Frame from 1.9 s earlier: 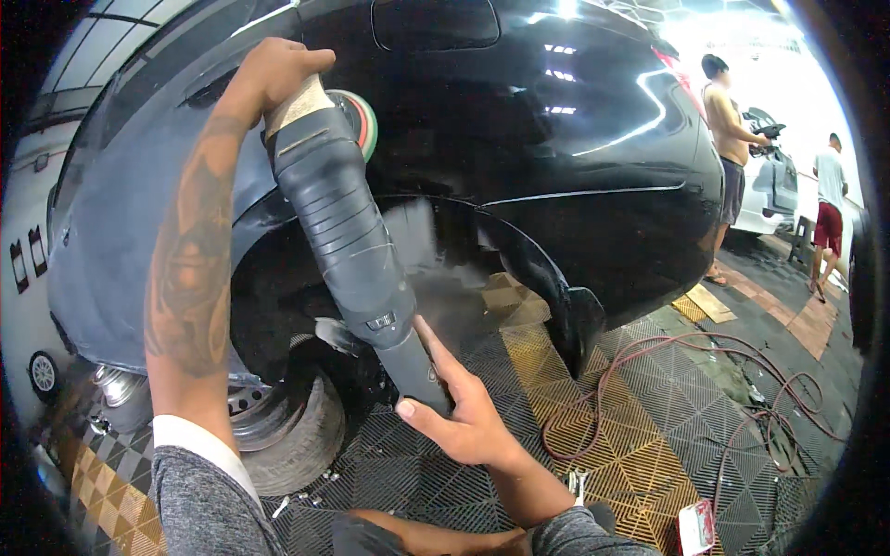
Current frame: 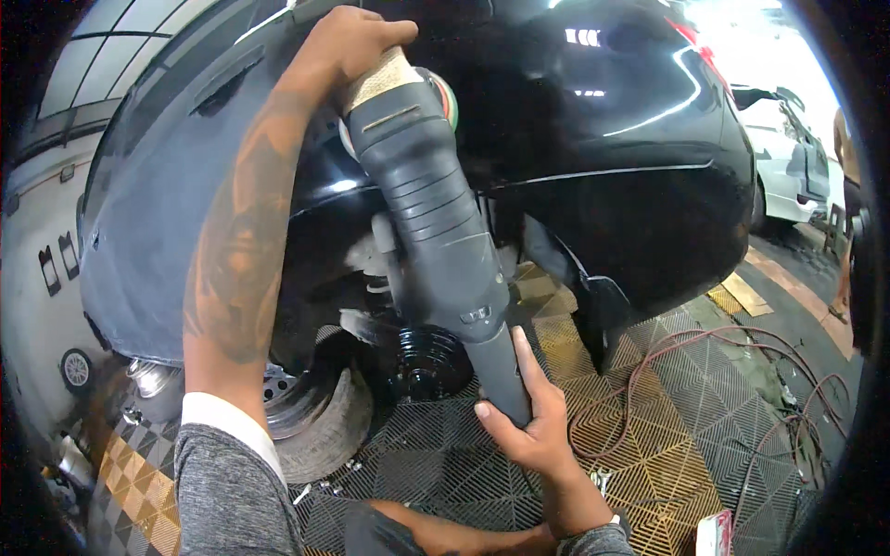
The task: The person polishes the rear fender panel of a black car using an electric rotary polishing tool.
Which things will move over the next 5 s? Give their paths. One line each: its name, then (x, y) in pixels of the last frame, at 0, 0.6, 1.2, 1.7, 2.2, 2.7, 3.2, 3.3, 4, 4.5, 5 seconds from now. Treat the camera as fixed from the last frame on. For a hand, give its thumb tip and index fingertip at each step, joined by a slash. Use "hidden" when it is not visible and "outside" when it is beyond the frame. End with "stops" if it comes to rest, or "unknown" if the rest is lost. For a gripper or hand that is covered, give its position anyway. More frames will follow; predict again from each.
gray electric rotary polisher: (434, 222) (554, 217) (431, 220) (522, 216) (522, 218) (431, 239) (537, 226) (570, 222) (444, 243) (495, 232) (613, 221)
left hand: (392, 52)/(399, 45) (547, 33)/(510, 28) (380, 49)/(388, 38) (512, 21)/(477, 32) (500, 29)/(480, 31) (410, 45)/(387, 57) (510, 41)/(502, 34) (540, 39)/(528, 36) (423, 52)/(394, 59) (471, 45)/(438, 47) (589, 54)/(541, 45)
right hand: (476, 409)/(510, 332) (550, 400)/(594, 327) (479, 408)/(515, 329) (536, 401)/(576, 324) (539, 407)/(578, 333) (480, 416)/(516, 340) (544, 402)/(588, 329) (559, 398)/(601, 328) (491, 419)/(524, 343) (529, 413)/(564, 333) (623, 389)/(652, 321)

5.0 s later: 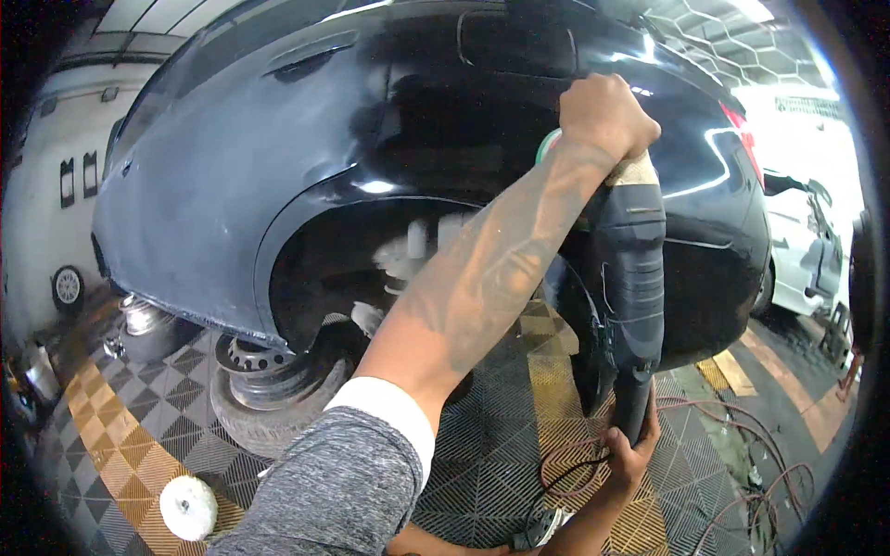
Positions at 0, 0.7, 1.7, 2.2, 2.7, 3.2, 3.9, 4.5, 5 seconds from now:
gray electric rotary polisher: (634, 278) (470, 260) (570, 274) (492, 266) (622, 295) (480, 275) (593, 295) (450, 272) (592, 286)
left hand: (648, 129)/(609, 110) (461, 92)/(438, 93) (581, 100)/(546, 94) (494, 88)/(462, 93) (635, 143)/(601, 129) (474, 108)/(447, 107) (605, 125)/(571, 115) (460, 97)/(434, 99) (612, 123)/(580, 107)
right hand: (611, 427)/(648, 373) (500, 429)/(536, 358) (549, 432)/(592, 372) (506, 430)/(545, 365) (598, 441)/(630, 386) (512, 434)/(549, 367) (572, 440)/(607, 380) (472, 438)/(509, 364) (570, 443)/(609, 377)

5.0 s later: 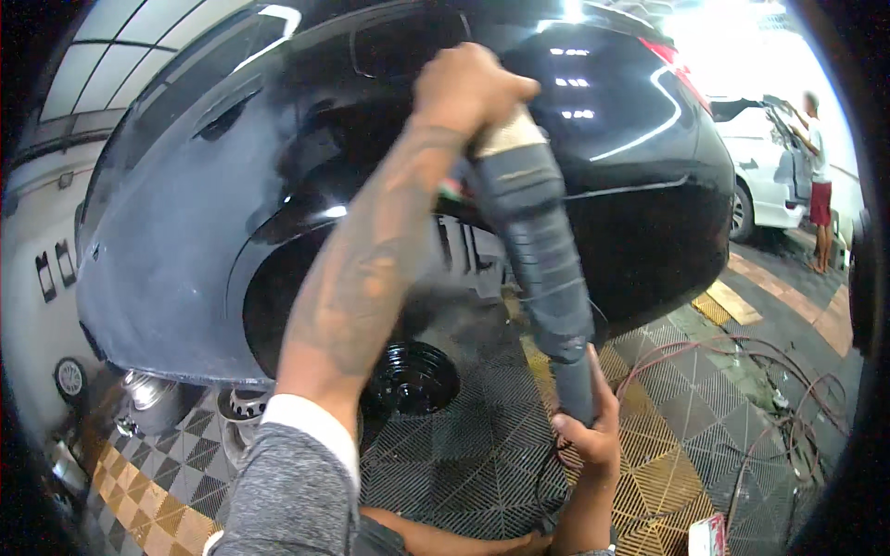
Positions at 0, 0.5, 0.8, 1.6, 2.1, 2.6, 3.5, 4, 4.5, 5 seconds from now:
gray electric rotary polisher: (540, 260) (505, 235) (391, 231) (576, 232) (464, 242) (447, 258) (449, 269) (453, 280) (554, 274) (419, 270)
left hand: (524, 88)/(490, 82) (483, 76)/(448, 72) (371, 79)/(349, 84) (573, 73)/(536, 61) (446, 77)/(421, 71) (419, 85)/(394, 90) (428, 95)/(401, 99) (420, 106)/(395, 110) (551, 97)/(517, 93) (394, 95)/(372, 103)
right hand: (557, 423)/(586, 347) (525, 417)/(560, 333) (453, 404)/(480, 318) (573, 405)/(605, 333) (497, 419)/(531, 337) (498, 428)/(523, 344) (487, 426)/(518, 342) (496, 431)/(519, 349) (549, 426)/(582, 353) (463, 427)/(493, 342)

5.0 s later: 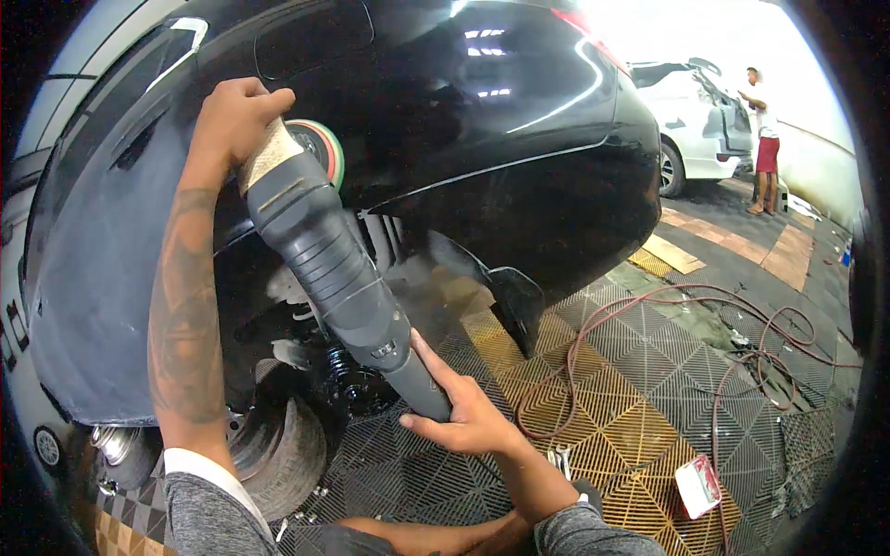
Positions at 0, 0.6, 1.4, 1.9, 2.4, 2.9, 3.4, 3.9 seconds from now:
gray electric rotary polisher: (330, 271) (457, 240) (375, 245) (451, 216) (335, 256) (291, 305) (355, 471) (351, 481)
left hand: (288, 98)/(269, 110) (442, 67)/(409, 67) (344, 78)/(325, 78) (431, 63)/(400, 58) (303, 82)/(285, 91) (221, 159)/(213, 168) (264, 442)/(264, 449) (247, 475)/(259, 474)
right hand: (408, 421)/(418, 331) (486, 393)/(500, 325) (443, 397)/(453, 319) (485, 333)/(477, 333) (374, 369)/(384, 359) (356, 400)/(371, 386) (469, 520)/(463, 478) (455, 540)/(448, 495)

